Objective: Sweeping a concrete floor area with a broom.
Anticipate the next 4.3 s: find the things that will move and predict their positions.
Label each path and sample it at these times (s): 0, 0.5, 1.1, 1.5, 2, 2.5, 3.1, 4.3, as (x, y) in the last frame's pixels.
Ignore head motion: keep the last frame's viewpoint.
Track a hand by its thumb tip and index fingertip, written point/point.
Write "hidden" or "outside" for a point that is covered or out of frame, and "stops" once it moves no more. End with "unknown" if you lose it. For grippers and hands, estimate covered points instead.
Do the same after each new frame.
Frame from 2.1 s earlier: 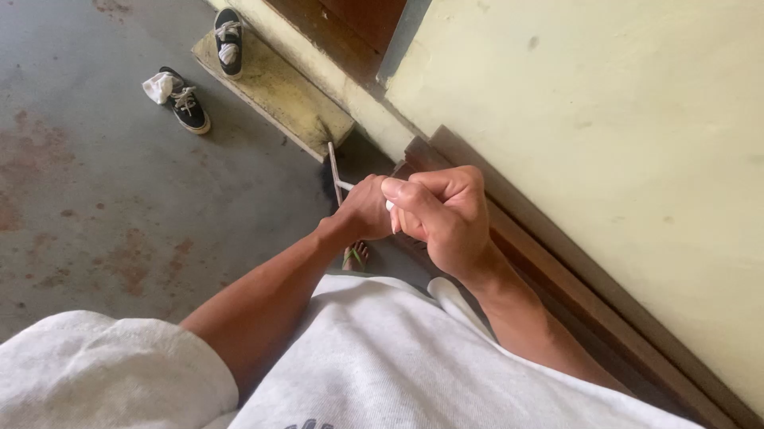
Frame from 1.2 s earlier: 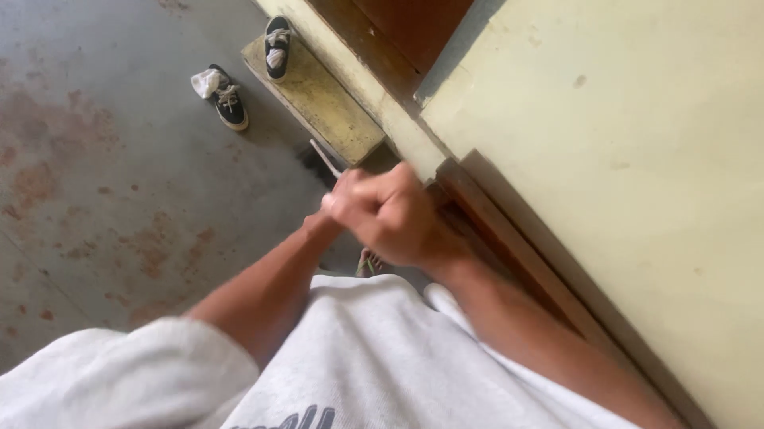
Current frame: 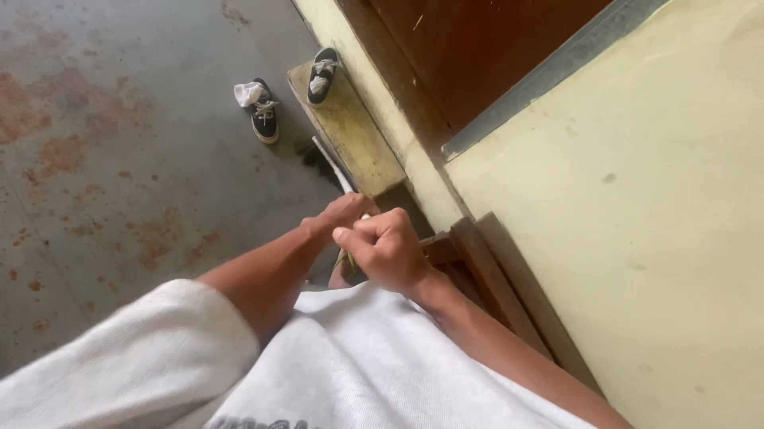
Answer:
white-handled broom with black bristles: (346, 186) (333, 164) (319, 151) (204, 187) (139, 192) (205, 157) (44, 233) (131, 131)
left hand: (378, 216)/(371, 210) (388, 189)/(385, 179) (398, 163)/(390, 160) (302, 200)/(299, 193) (254, 198)/(243, 194) (298, 188)/(302, 180) (187, 234)/(186, 225) (245, 144)/(244, 134)
right hand: (342, 231)/(366, 261) (399, 135)/(410, 172) (358, 81)/(362, 127) (226, 149)/(258, 184) (223, 115)/(221, 141) (152, 148)/(188, 185) (128, 171)/(136, 200) (159, 53)/(191, 85)

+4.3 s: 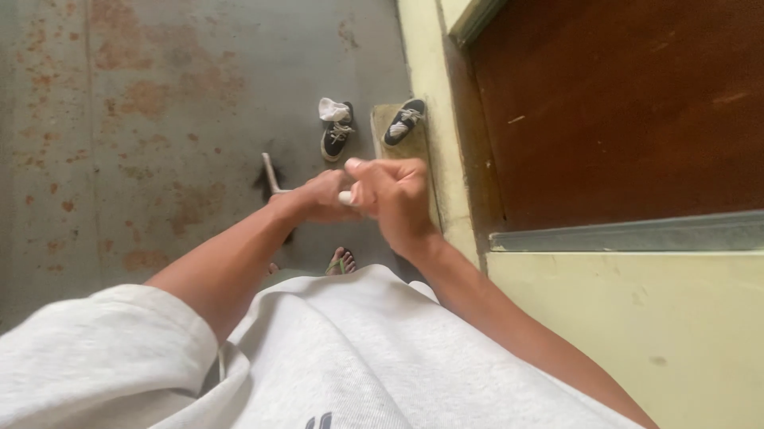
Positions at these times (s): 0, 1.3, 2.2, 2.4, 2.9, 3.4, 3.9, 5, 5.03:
white-handled broom with black bristles: (284, 192) (300, 177) (190, 173) (178, 190) (101, 214) outside (70, 345) outside outside
left hand: (359, 218)/(358, 204) (372, 188)/(369, 176) (319, 181)/(321, 170) (302, 203)/(307, 184) (233, 221)/(229, 204) (99, 228)/(112, 236) (132, 222)/(133, 223) (86, 331)/(89, 325) (79, 322)/(91, 319)
right hand: (360, 165)/(376, 204) (350, 127)/(366, 171) (178, 101)/(215, 162) (219, 141)/(249, 187) (150, 169)/(177, 205) outside outside/(37, 228) outside outside

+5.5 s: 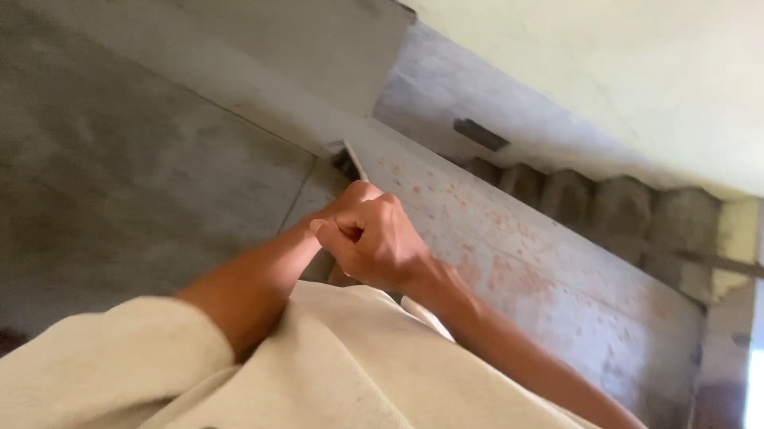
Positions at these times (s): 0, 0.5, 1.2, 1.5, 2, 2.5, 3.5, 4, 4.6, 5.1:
white-handled broom with black bristles: (361, 175) (300, 202) (452, 88) (397, 111) (386, 98) (415, 34) (458, 38) outside (469, 51) outside
left hand: (389, 222)/(373, 226) (372, 193)/(366, 202) (507, 112)/(507, 130) (451, 125)/(441, 128) (433, 133)/(423, 142) (463, 85)/(456, 88) (487, 85)/(480, 87) (512, 57)/(501, 61) (512, 79)/(504, 84) (542, 45)/(525, 55)
right hand: (327, 230)/(365, 252) (381, 154)/(407, 184) (472, 93)/(478, 122) (497, 46)/(510, 92) (456, 77)/(467, 106) outside/(476, 15) (505, 8)/(513, 40) outside (537, 16)/(551, 42) outside

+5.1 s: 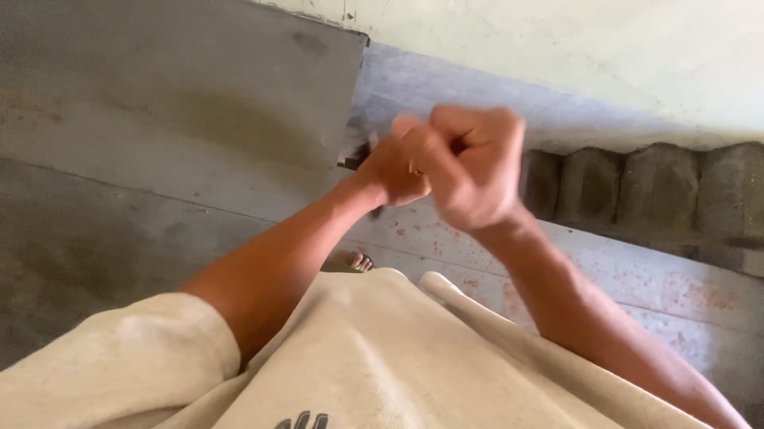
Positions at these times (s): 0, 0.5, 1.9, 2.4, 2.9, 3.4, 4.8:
white-handled broom with black bristles: (370, 149) (261, 214) (409, 257) (401, 239) (391, 198) outside (474, 338)
left hand: (432, 171)/(414, 186) (357, 193)/(338, 213) (408, 345)/(418, 349) (379, 319)/(382, 321) (392, 289)/(405, 276) (444, 370)/(431, 382) outside
right hand: (408, 127)/(428, 172) (352, 159)/(357, 177) (411, 260)/(394, 266) (406, 291)/(374, 320) (449, 312)/(428, 309) outside outside

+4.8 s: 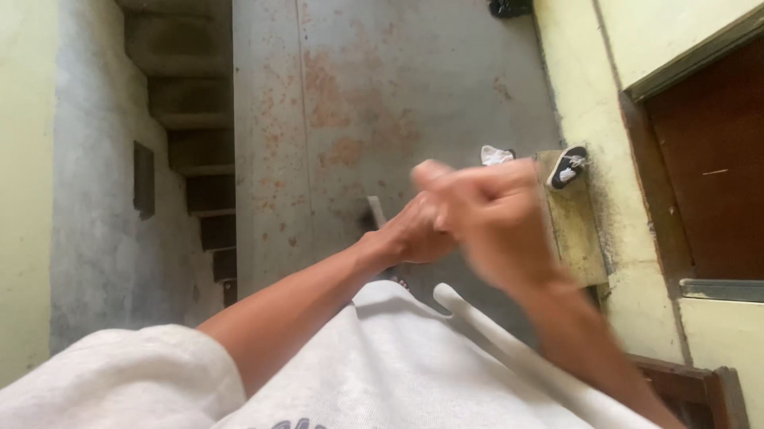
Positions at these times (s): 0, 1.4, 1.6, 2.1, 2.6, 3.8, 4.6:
white-handled broom with black bristles: (380, 218) (211, 219) (160, 260) (287, 184) (395, 145) (329, 121) (412, 74)
left hand: (462, 223)/(461, 220) (297, 235)/(299, 239) (263, 255)/(251, 249) (402, 180)/(392, 186) (366, 152)/(378, 169) (428, 118)/(416, 129) (434, 115)/(425, 118)
right hand: (435, 170)/(452, 227) (238, 217)/(264, 249) (249, 221)/(265, 246) (379, 78)/(394, 137) (322, 159)/(345, 181) outside/(492, 24) (424, 59)/(431, 84)

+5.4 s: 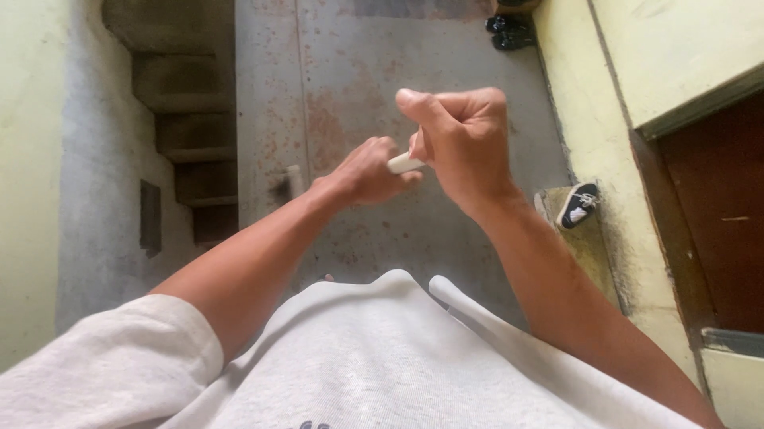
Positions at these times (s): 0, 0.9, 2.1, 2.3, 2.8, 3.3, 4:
white-handled broom with black bristles: (298, 188) (194, 244) (287, 163) (271, 183) (408, 107) (406, 92) (363, 70)
left hand: (421, 178)/(403, 173) (289, 244)/(281, 239) (356, 173)/(360, 170) (347, 173)/(344, 182) (435, 130)/(429, 137) (459, 129)/(452, 126) (449, 109)/(427, 107)
right hand: (412, 98)/(419, 147) (289, 203)/(292, 224) (353, 127)/(371, 152) (388, 98)/(401, 121) (467, 15)/(486, 77) (461, 49)/(471, 85) outside/(495, 17)

